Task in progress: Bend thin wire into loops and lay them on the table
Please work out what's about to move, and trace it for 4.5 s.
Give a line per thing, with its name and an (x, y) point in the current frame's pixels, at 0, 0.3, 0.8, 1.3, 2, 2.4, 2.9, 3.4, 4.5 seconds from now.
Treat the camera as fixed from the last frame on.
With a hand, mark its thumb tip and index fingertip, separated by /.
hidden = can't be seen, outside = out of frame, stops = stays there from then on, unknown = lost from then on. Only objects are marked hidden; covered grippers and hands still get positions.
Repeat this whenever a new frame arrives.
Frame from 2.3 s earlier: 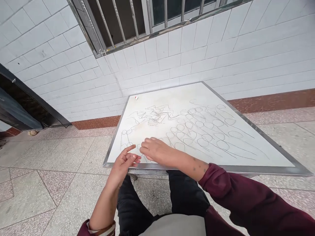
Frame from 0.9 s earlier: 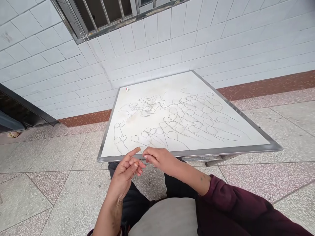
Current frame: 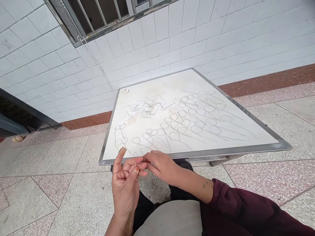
left hand: (138, 167)/(125, 149) (135, 169)/(116, 153) (138, 173)/(134, 159) (137, 173)/(139, 157) (137, 170)/(143, 154) (135, 171)/(144, 153) (128, 170)/(140, 152) (121, 169)/(131, 151) (134, 163)/(126, 151)
right hand: (145, 162)/(144, 164) (139, 173)/(139, 173) (141, 173)/(141, 180) (144, 172)/(142, 181) (145, 167)/(141, 170) (150, 168)/(145, 172) (154, 164)/(152, 171) (155, 160)/(153, 161) (143, 166)/(146, 170)

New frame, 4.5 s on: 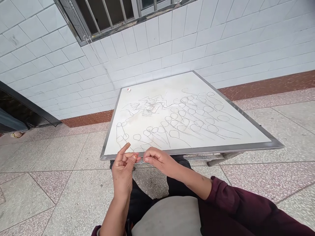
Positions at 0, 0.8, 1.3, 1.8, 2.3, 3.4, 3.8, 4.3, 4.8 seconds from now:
thin copper-colored wire: (141, 157) (145, 158) (144, 159) (143, 164) (143, 166) (144, 163) (142, 163) (141, 163) (138, 165)
left hand: (137, 154)/(129, 144) (143, 161)/(137, 150) (142, 161)/(136, 152) (146, 166)/(134, 150) (147, 169)/(138, 152) (146, 169)/(134, 152) (141, 165)/(131, 153) (138, 167)/(136, 156) (135, 166)/(137, 160)
right hand: (145, 158)/(147, 162) (144, 154)/(148, 159) (144, 154)/(147, 161) (142, 161)/(138, 160) (142, 162)/(140, 163) (142, 157)/(139, 159) (142, 157)/(141, 158) (140, 158)/(141, 159) (139, 160)/(140, 160)

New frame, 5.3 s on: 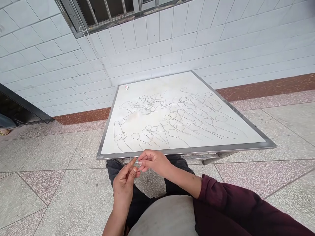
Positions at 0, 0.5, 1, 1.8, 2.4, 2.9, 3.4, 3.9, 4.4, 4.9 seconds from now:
thin copper-colored wire: (138, 165) (138, 165) (131, 161) (140, 159) (141, 160) (136, 158) (137, 160) (139, 163) stops
left hand: (137, 168)/(135, 159) (136, 166)/(126, 153) (127, 163)/(116, 154) (136, 164)/(130, 153) (141, 168)/(134, 154) (135, 165)/(122, 153) (133, 166)/(121, 155) (139, 169)/(130, 156) (141, 169)/(133, 157) (143, 170)/(135, 157)
right hand: (138, 163)/(138, 162) (140, 162)/(138, 164) (140, 171)/(135, 172) (140, 161)/(142, 168) (140, 162)/(144, 169) (141, 168)/(141, 172) (141, 167)/(141, 169) (145, 160)/(139, 160) stops

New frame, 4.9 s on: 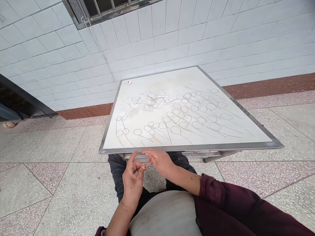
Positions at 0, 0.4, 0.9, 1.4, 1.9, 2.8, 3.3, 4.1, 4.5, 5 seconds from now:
thin copper-colored wire: (143, 159) (134, 154) (136, 155) (137, 150) (133, 125) (130, 138) (134, 116) (131, 118) stops
left hand: (144, 165)/(136, 152) (132, 159)/(124, 150) (133, 156)/(127, 149) (134, 149)/(130, 143) (133, 124)/(126, 120) (125, 137)/(123, 134) (126, 131)/(123, 124) (104, 142)/(101, 137) (106, 142)/(104, 137) (107, 142)/(104, 138)
right hand: (148, 155)/(141, 155) (141, 166)/(141, 165) (143, 162)/(140, 162) (143, 155)/(142, 156) (140, 127)/(138, 128) (136, 141)/(135, 143) (137, 122)/(137, 123) (143, 118)/(142, 121) (135, 111)/(135, 110) (139, 109)/(136, 109)

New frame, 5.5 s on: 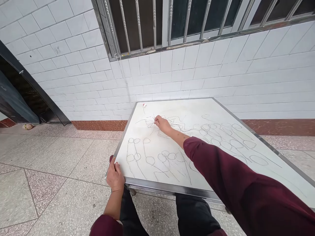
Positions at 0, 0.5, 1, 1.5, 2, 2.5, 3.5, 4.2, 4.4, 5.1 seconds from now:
thin pale wire: (154, 119) (159, 118) (159, 119) (166, 119) (153, 153) (163, 184) (161, 189) (158, 189) (153, 193) (158, 200)
left hand: (116, 164)/(114, 159) (116, 164)/(115, 159) (116, 164)/(117, 160) (116, 164)/(117, 159) (118, 164)/(119, 160) (161, 186)/(156, 168) (154, 193)/(147, 171) (154, 194)/(154, 178) (149, 191)/(147, 174) (158, 208)/(152, 176)
right hand: (158, 122)/(155, 121) (161, 121)/(160, 119) (164, 123)/(161, 120) (168, 123)/(166, 118) (160, 160)/(153, 157) (168, 167)/(162, 165) (169, 190)/(165, 193) (172, 187)/(163, 179) (160, 198)/(156, 189) (159, 201)/(152, 192)

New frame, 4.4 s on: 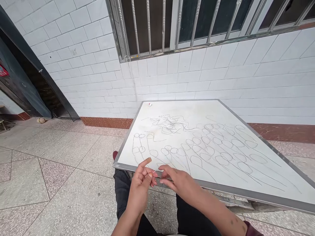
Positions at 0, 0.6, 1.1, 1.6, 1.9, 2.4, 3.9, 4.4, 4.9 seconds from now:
thin pale wire: (156, 174) (159, 179) (164, 185) (163, 188) (159, 183) (161, 177) (161, 186) stops
left hand: (153, 171)/(151, 159) (160, 181)/(156, 159) (167, 189)/(160, 164) (165, 188)/(153, 161) (157, 182)/(145, 160) (159, 191)/(167, 181) (155, 188)/(160, 171) (157, 190)/(162, 172) (162, 190)/(158, 166)
right hand: (161, 179)/(158, 172) (160, 182)/(155, 175) (162, 188)/(164, 193) (161, 191)/(151, 187) (160, 192)/(159, 198) (160, 192)/(160, 198) (165, 188)/(163, 196) (167, 185)/(165, 192) (169, 183)/(165, 188)

